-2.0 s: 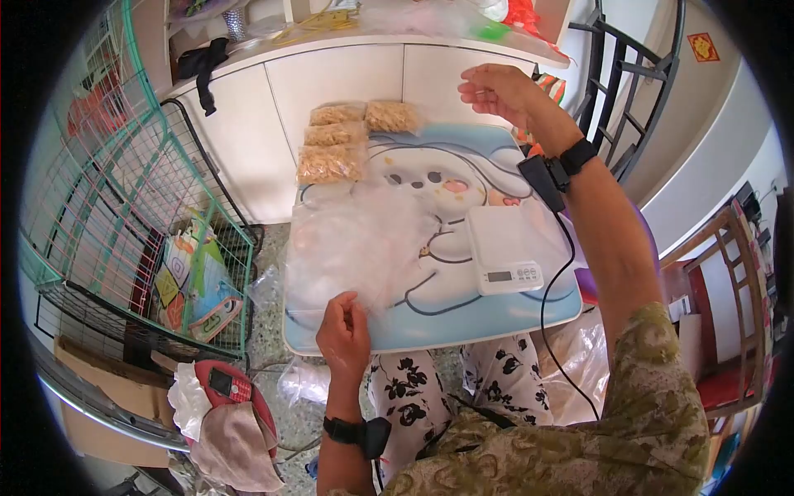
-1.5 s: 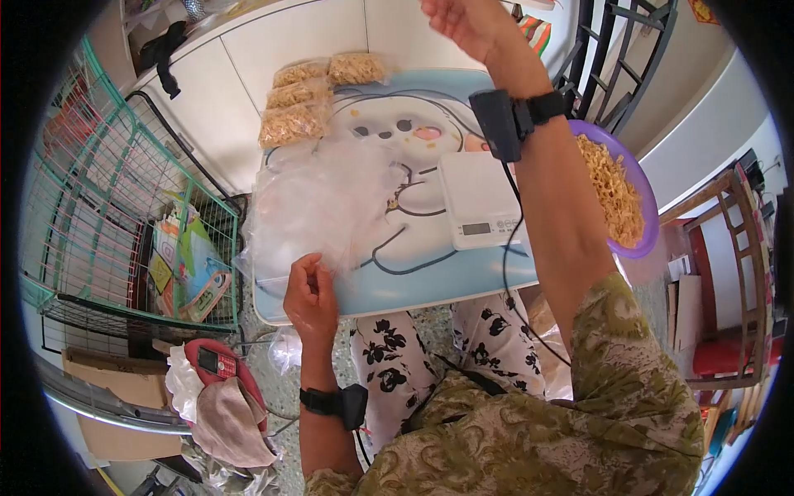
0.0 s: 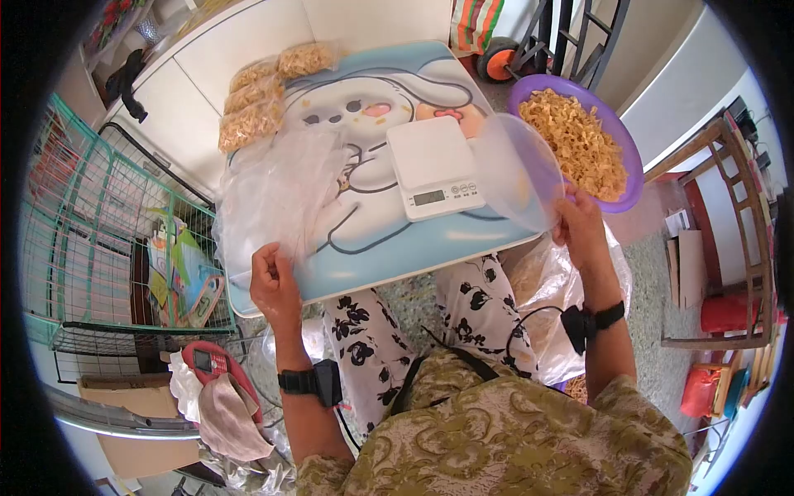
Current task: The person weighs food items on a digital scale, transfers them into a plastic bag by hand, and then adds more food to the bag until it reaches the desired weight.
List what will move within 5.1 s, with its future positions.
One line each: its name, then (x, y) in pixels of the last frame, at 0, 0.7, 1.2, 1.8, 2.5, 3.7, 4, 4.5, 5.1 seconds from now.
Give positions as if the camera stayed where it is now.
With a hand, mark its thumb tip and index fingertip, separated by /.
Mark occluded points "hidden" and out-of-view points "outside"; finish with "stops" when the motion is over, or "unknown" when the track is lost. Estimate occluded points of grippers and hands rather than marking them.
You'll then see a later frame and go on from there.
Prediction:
clear plastic bowl: (517, 171) (437, 132) stops
left hand: (280, 252)/(277, 246) (280, 251)/(278, 246) (279, 250)/(278, 245) (277, 242)/(274, 236) (393, 207)/(382, 197) (384, 210)/(381, 204) (386, 210)/(382, 204) (387, 210)/(383, 204) (386, 217)/(384, 209)
right hand: (558, 196)/(553, 193) (482, 138)/(494, 124) (507, 144)/(513, 136) (512, 180)/(514, 162) (505, 186)/(503, 175) (574, 171)/(590, 130) (580, 175)/(586, 141) (604, 150)/(605, 127) (584, 172)/(594, 148)

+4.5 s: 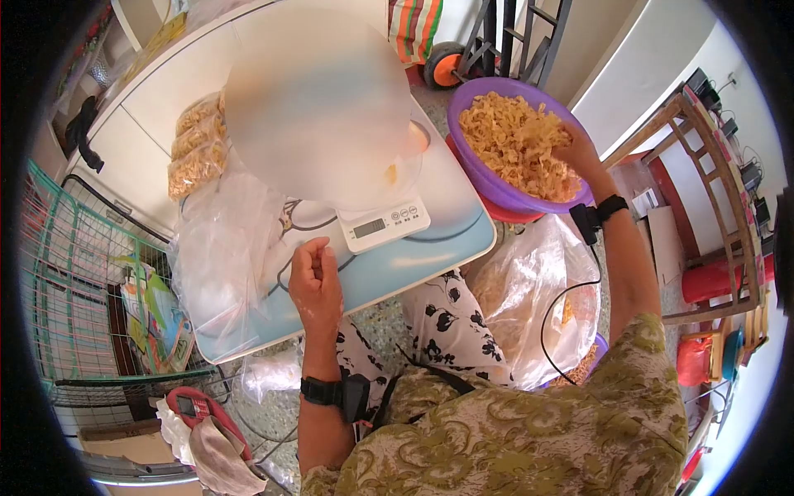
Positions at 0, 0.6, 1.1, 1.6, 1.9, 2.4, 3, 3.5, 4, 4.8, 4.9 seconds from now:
large handful of dried yellow strips: hidden hidden hidden (552, 163) (570, 136) (572, 127) (561, 101) (474, 70) (369, 126) (358, 162) (360, 162)
right hand: (555, 148)/(555, 123) (535, 175)/(544, 147) (527, 195)/(526, 146) (547, 171)/(548, 140) (565, 131)/(564, 124) (574, 115)/(566, 115) (564, 87)/(552, 87) (487, 48)/(465, 51) (364, 102)/(349, 108) (350, 165)/(348, 111) (349, 160)/(351, 107)

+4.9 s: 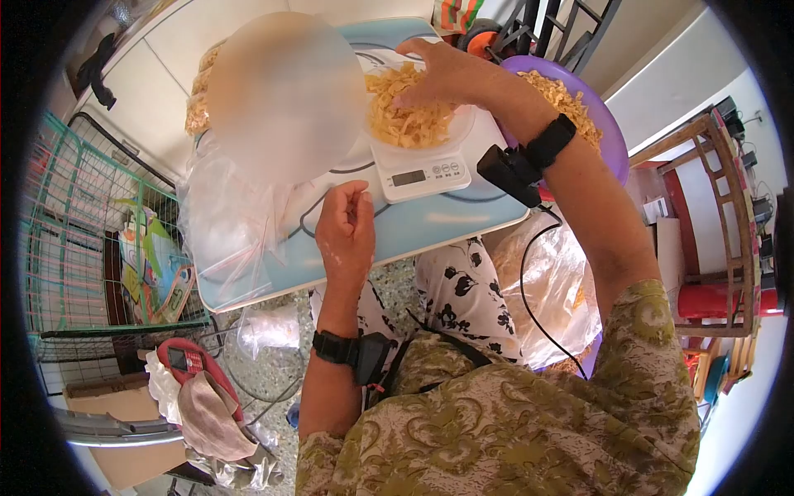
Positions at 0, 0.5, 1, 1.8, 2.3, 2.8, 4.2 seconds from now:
small handful of dried yellow strips: hidden hidden hidden hidden hidden (539, 128) (574, 90)
right hand: (401, 104)/(406, 55) (468, 58)/(458, 45) (507, 174)/(503, 165) (511, 166)/(508, 157) (563, 130)/(568, 108) (537, 147)/(529, 119) (582, 84)/(576, 80)

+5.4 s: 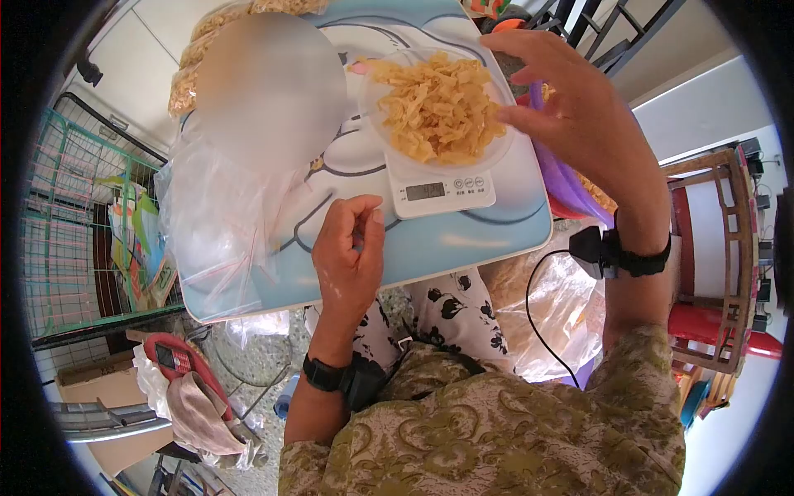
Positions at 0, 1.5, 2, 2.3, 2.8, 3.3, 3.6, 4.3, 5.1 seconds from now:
left hand: (376, 210)/(374, 201) (381, 207)/(377, 199) (378, 208)/(374, 199) (378, 210)/(375, 201) (381, 211)/(376, 202) (378, 210)/(376, 201) (374, 211)/(371, 202) (210, 287)/(208, 278) (412, 345)/(408, 332)
right hand: (504, 113)/(480, 45) (519, 184)/(518, 176) stops

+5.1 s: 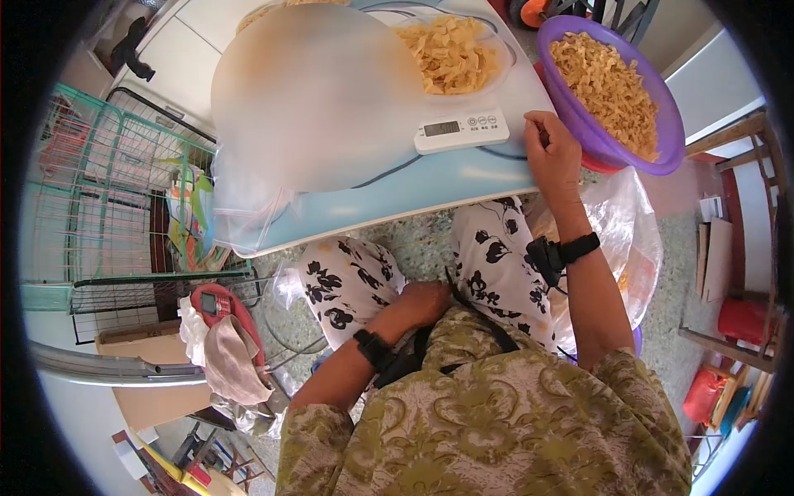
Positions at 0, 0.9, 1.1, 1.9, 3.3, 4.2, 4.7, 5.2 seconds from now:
clear zip bag: hidden hidden hidden hidden hidden (295, 160) (290, 170) (321, 179)
pile of clear zip bags: (254, 186) (254, 186) (254, 186) (254, 186) (254, 186) (290, 136) (280, 138) (275, 135)
left hand: (448, 301)/(445, 289) (446, 320)/(450, 311) (456, 314)/(456, 311) (455, 304)/(456, 299) (242, 173)/(237, 167) (249, 158)/(266, 135) (242, 165)/(267, 138) (236, 154)/(242, 151)
right hand: (532, 125)/(532, 116) (533, 126)/(532, 118) (534, 128)/(533, 120) (535, 133)/(533, 123) (537, 127)/(534, 119) (535, 133)/(534, 121) (335, 195)/(313, 185) (397, 203)/(389, 194)

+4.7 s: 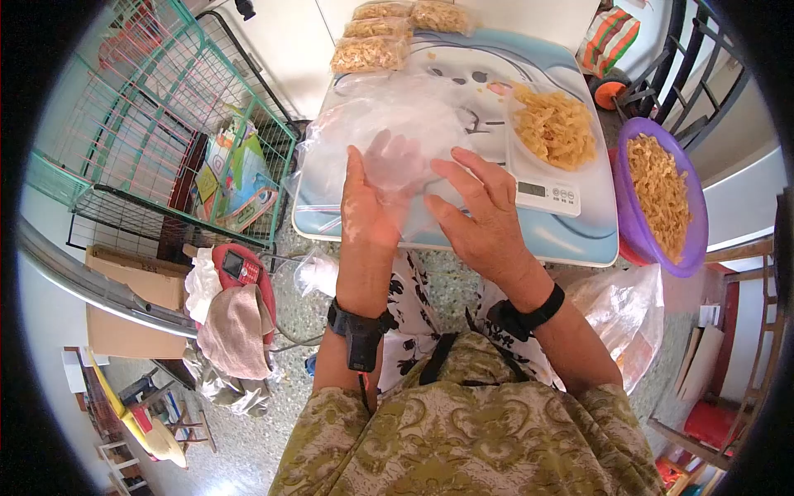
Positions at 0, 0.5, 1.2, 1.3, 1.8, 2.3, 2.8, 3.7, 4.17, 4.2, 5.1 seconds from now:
clear zip bag: (399, 171) (432, 193) (544, 224) (533, 240) (499, 257) (514, 281) (531, 243) (522, 270) (530, 263) (524, 263) (505, 242)
left hand: (355, 146)/(387, 132) (355, 133)/(359, 132) (362, 170)/(318, 151) (359, 180)/(320, 155) (501, 221)/(503, 210) (512, 254)/(513, 237) (513, 217)/(515, 213) (514, 249)/(514, 240) (494, 234)/(490, 241) (495, 236)/(490, 242) (478, 210)/(479, 214)
right hand: (448, 213)/(436, 197) (485, 238)/(486, 228) (563, 238)/(563, 231) (558, 244)/(558, 238) (515, 247)/(520, 247) (528, 261)/(530, 248) (553, 243)/(540, 245) (536, 263)/(536, 256) (566, 273)/(585, 257) (553, 279)/(569, 261) (534, 257)/(537, 265)

